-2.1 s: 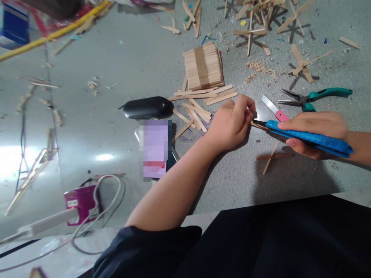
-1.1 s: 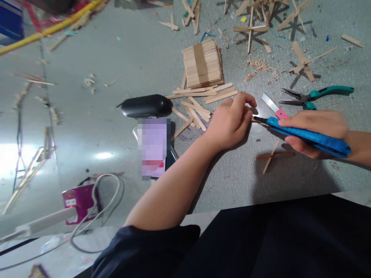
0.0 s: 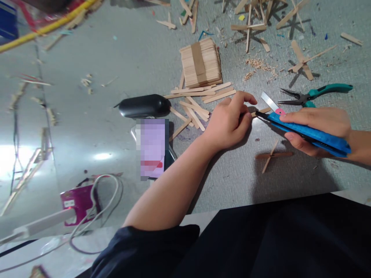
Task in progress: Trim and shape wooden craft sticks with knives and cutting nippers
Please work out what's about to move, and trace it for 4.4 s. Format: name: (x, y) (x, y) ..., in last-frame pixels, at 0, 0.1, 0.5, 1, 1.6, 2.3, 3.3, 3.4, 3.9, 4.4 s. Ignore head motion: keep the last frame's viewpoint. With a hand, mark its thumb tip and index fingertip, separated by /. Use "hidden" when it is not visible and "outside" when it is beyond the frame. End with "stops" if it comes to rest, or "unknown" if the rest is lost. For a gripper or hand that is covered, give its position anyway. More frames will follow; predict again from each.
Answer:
left hand: (247, 116)/(254, 105) (248, 120)/(256, 107) (249, 118)/(254, 113) (250, 118)/(254, 114) (251, 118)/(254, 112) (249, 117)/(252, 113) (253, 117)/(254, 112) (252, 117)/(254, 112) (252, 117)/(254, 112) (251, 117)/(258, 108)

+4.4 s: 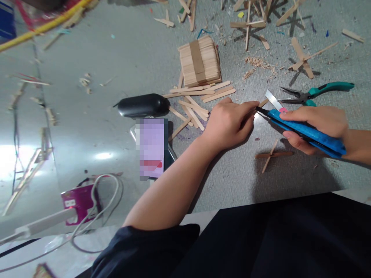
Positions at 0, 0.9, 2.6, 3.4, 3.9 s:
blue utility knife: (301, 131) (300, 136) (316, 128) (325, 77) (302, 125)
wooden craft stick: (256, 109) (257, 109) (251, 99) (241, 87) (268, 122)
left hand: (251, 116)/(258, 107) (250, 113)/(258, 107) (251, 107)/(244, 120) (251, 96)/(243, 119) (277, 133)/(271, 139)
right hand: (280, 132)/(270, 121) (280, 135)/(271, 126) (293, 142)/(282, 121) (306, 114)/(314, 101) (289, 112)/(292, 112)

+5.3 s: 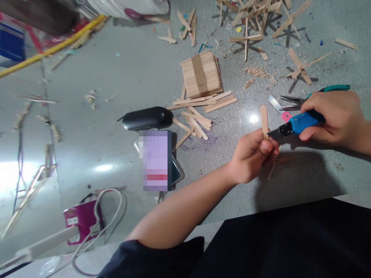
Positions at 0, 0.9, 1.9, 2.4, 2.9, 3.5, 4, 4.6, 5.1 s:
blue utility knife: (297, 124) (294, 139) (295, 140) (292, 143) (293, 140) (292, 142) (292, 139) (293, 142) (293, 142)
wooden craft stick: (265, 127) (273, 139) (271, 144) (273, 145) (271, 144) (272, 145) (270, 142) (273, 146) (273, 147)
left hand: (274, 143)/(271, 156) (284, 160)/(274, 163) (282, 165)/(267, 166) (284, 165)/(267, 168) (279, 169)/(267, 169) (282, 168)/(266, 167) (281, 166)/(270, 169) (285, 163)/(268, 166) (282, 158)/(271, 165)
right hand: (297, 142)/(300, 116) (297, 153)/(288, 128) (298, 156)/(297, 136) (295, 162)/(297, 138) (297, 159)/(295, 134) (296, 160)/(297, 136) (296, 156)/(287, 131) (296, 161)/(299, 136) (296, 162)/(299, 138)

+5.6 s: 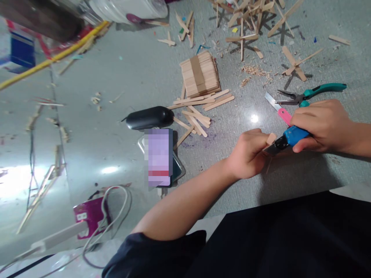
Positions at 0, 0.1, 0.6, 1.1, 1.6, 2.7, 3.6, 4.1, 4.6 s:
blue utility knife: (289, 137) (289, 137) (288, 131) (288, 130) (288, 131) (286, 132) (286, 131) (287, 131) (289, 129)
wooden craft stick: (270, 142) (270, 142) (266, 135) (266, 134) (268, 134) (268, 133) (269, 132) (270, 131) (267, 132)
left hand: (279, 150)/(270, 158) (280, 151)/(269, 157) (278, 148)/(273, 155) (278, 147)/(274, 154) (278, 147)/(275, 153) (277, 142)/(276, 152) (276, 141)/(275, 152) (273, 141)/(276, 150) (276, 147)/(276, 152)
right hand: (290, 155)/(293, 133) (290, 155)/(292, 133) (290, 145)/(283, 124) (289, 145)/(280, 123) (288, 145)/(282, 125) (287, 146)/(283, 124) (287, 145)/(281, 125) (287, 145)/(282, 125) (289, 143)/(284, 125)

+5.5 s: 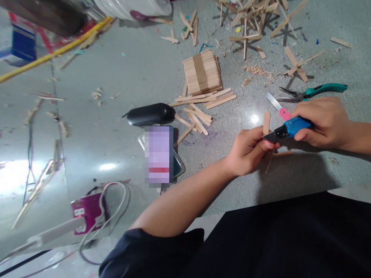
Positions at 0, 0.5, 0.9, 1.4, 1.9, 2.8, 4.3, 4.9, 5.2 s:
blue utility knife: (290, 128) (291, 128) (291, 128) (291, 127) (290, 127) (290, 129) (289, 131) (287, 131) (284, 122)
left hand: (276, 147)/(276, 149) (275, 146)/(276, 149) (273, 146)/(276, 150) (274, 146)/(276, 150) (274, 146)/(276, 151) (273, 149)/(267, 157) (277, 152)/(267, 160) (284, 147)/(271, 157) (278, 137)/(272, 144)
right hand: (292, 139)/(284, 123) (291, 139)/(286, 124) (291, 142)/(287, 124) (293, 138)/(286, 124) (292, 140)/(285, 124) (291, 144)/(284, 125) (291, 146)/(286, 125) (290, 147)/(287, 124) (287, 136)/(285, 120)

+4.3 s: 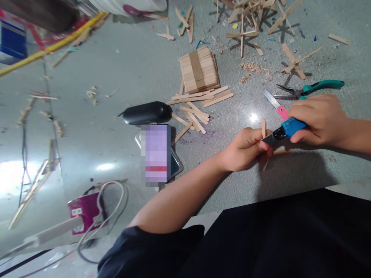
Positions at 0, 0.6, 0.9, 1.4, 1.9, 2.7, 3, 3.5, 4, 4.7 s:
blue utility knife: (286, 129) (285, 129) (282, 120) (284, 121) (284, 122) (285, 125) (285, 127) (285, 132) (286, 132) (287, 129)
wooden craft stick: (264, 134) (267, 131) (264, 120) (263, 121) (263, 122) (264, 126) (265, 130) (268, 133) (268, 133) (265, 133)
left hand: (274, 150)/(265, 158) (281, 144)/(269, 155) (275, 134)/(270, 142) (275, 135)/(267, 140) (274, 135)/(268, 141) (271, 140)/(265, 153) (277, 145)/(266, 155) (280, 147)/(271, 155) (280, 150)/(269, 160) (276, 147)/(265, 159)
right hand: (288, 144)/(283, 123) (287, 145)/(285, 122) (284, 134)/(283, 118) (286, 133)/(282, 117) (287, 133)/(281, 118) (286, 136)/(283, 121) (287, 140)/(287, 125) (288, 147)/(287, 126) (290, 147)/(290, 129) (291, 143)/(287, 125)

